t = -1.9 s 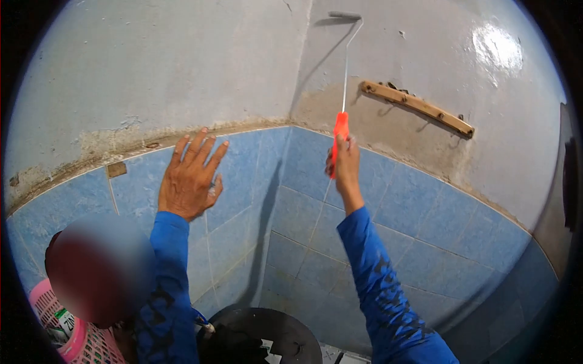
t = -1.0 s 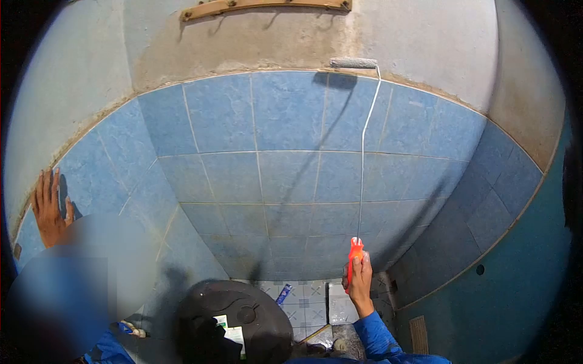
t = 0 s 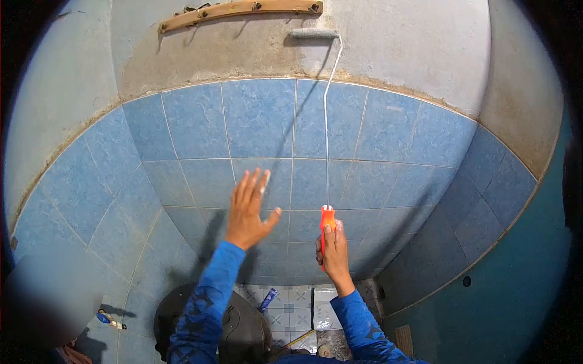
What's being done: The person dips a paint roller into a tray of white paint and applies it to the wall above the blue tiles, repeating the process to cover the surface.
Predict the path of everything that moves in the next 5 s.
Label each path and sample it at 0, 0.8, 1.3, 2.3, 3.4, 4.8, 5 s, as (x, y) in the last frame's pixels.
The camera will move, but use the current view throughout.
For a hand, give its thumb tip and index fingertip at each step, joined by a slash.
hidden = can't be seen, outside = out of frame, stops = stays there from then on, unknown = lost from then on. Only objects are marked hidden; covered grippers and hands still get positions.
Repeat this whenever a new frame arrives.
paint roller with orange handle: (327, 147) (325, 145) (324, 150) (297, 174) (274, 132) (259, 148) (261, 172)
left hand: (275, 210)/(264, 173) (279, 242)/(274, 225) (276, 245)/(270, 228) (271, 270)/(268, 254) (262, 251)/(261, 230) (257, 269)/(250, 245) (263, 287)/(253, 264)
right hand: (329, 227)/(325, 234) (325, 223)/(318, 231) (322, 228)/(316, 237) (298, 258)/(295, 265) (270, 216)/(273, 221) (256, 233)/(260, 234) (257, 254)/(260, 258)

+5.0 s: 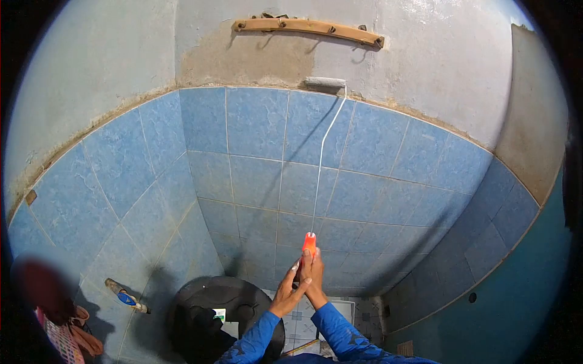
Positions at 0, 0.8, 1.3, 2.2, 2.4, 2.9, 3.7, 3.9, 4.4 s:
paint roller with orange handle: (319, 177) (300, 150) (301, 137) (294, 160) (293, 138) (288, 179) (275, 174) (275, 139) (276, 151)
left hand: (309, 280)/(298, 259) (289, 253)/(281, 234) (289, 242)/(281, 223) (282, 259)/(274, 241) (279, 241)/(272, 223) (278, 279)/(271, 260) (261, 267)/(255, 251) (260, 242)/(254, 225) (262, 252)/(256, 235)
right hand: (307, 249)/(306, 254) (288, 222)/(289, 227) (289, 211)/(290, 217) (280, 231)/(281, 237) (278, 211)/(279, 218) (277, 250)/(278, 255) (259, 240)/(263, 243) (258, 214)/(261, 219) (261, 222)/(264, 227)

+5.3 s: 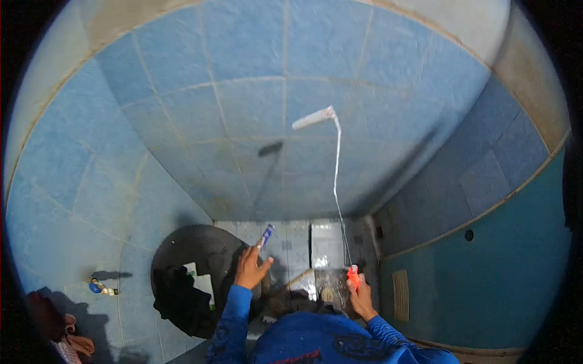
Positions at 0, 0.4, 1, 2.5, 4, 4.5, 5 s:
paint roller with orange handle: (335, 193) (359, 258) (340, 267) (342, 253) (344, 255) (344, 262) (350, 257)
left hand: (270, 260)/(260, 240) (274, 262)/(270, 245) stops
right hand: (349, 281)/(354, 282) (367, 293)/(370, 294) (340, 286)/(343, 285) (342, 266)/(345, 273) (344, 270)/(346, 275) (342, 276)/(345, 281) (360, 286)/(362, 289)

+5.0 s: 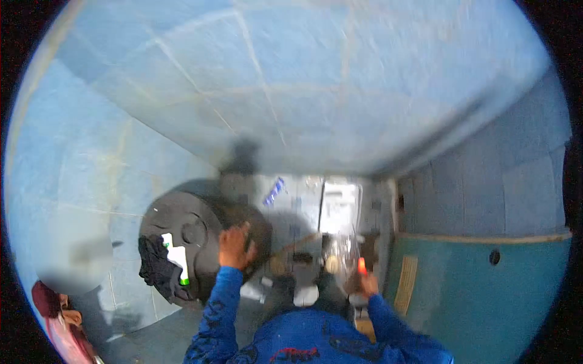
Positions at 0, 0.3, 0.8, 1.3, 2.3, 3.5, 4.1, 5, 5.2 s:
paint roller with orange handle: (355, 235) (333, 236) (113, 94) (89, 94) (67, 64) (81, 74) (76, 69) (79, 74) (85, 102)
left hand: (252, 244)/(246, 224) (250, 248)/(243, 228) (159, 234)/(153, 213) (118, 218)/(133, 189) (87, 168)/(106, 147) (103, 177)/(122, 158) (101, 175)/(122, 157) (104, 186)/(123, 162) (114, 203)/(130, 181)
right hand: (359, 272)/(361, 275) (352, 302)/(356, 300) (162, 229)/(171, 224) (118, 195)/(131, 191) (86, 151)/(100, 143) (99, 163)/(114, 156) (96, 161)/(112, 154) (101, 169)/(117, 161) (109, 188)/(124, 182)

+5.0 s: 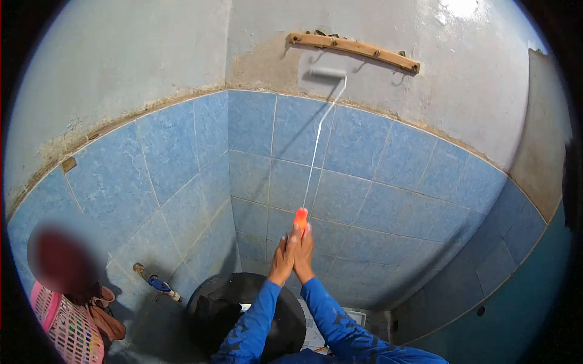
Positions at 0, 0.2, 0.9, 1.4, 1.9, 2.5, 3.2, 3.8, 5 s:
paint roller with orange handle: (313, 159) (291, 175) (266, 143) (265, 151) (268, 134) (267, 161) (249, 163) (240, 115) (245, 100)
left hand: (293, 238)/(290, 232) (277, 254)/(276, 247) (240, 218)/(242, 217) (242, 223)/(244, 223) (246, 208)/(250, 210) (247, 235)/(251, 234) (229, 237)/(234, 236) (217, 184)/(225, 191) (221, 170)/(229, 178)
right hand: (295, 226)/(297, 229) (280, 242)/(283, 244) (243, 207)/(248, 209) (245, 213)/(249, 218) (249, 197)/(252, 204) (250, 224)/(253, 228) (231, 226)/(238, 229) (221, 173)/(225, 181) (225, 159)/(229, 167)

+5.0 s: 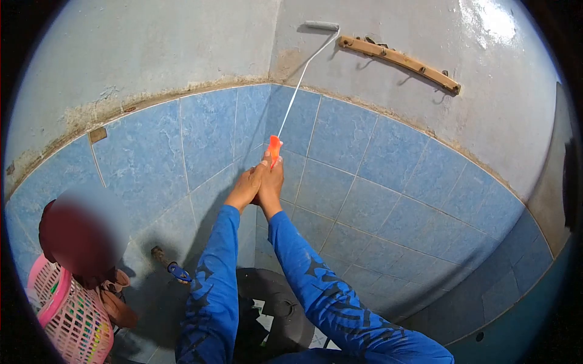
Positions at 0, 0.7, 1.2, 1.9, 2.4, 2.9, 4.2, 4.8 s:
paint roller with orange handle: (294, 96) (293, 103) (290, 138) (285, 151) (284, 102) (297, 165) (369, 348) (364, 345)
left hand: (262, 164)/(266, 172) (264, 170)/(266, 179) (263, 203)/(266, 208) (261, 215)/(265, 219) (258, 171)/(261, 178) (279, 257)/(278, 249) (316, 320)/(316, 306) (316, 321)/(316, 307)
right hand: (267, 153)/(269, 162) (268, 160)/(267, 168) (266, 193)/(268, 198) (262, 207)/(265, 211) (261, 161)/(264, 167) (288, 241)/(288, 243) (367, 360)/(368, 363) (361, 353)/(361, 359)

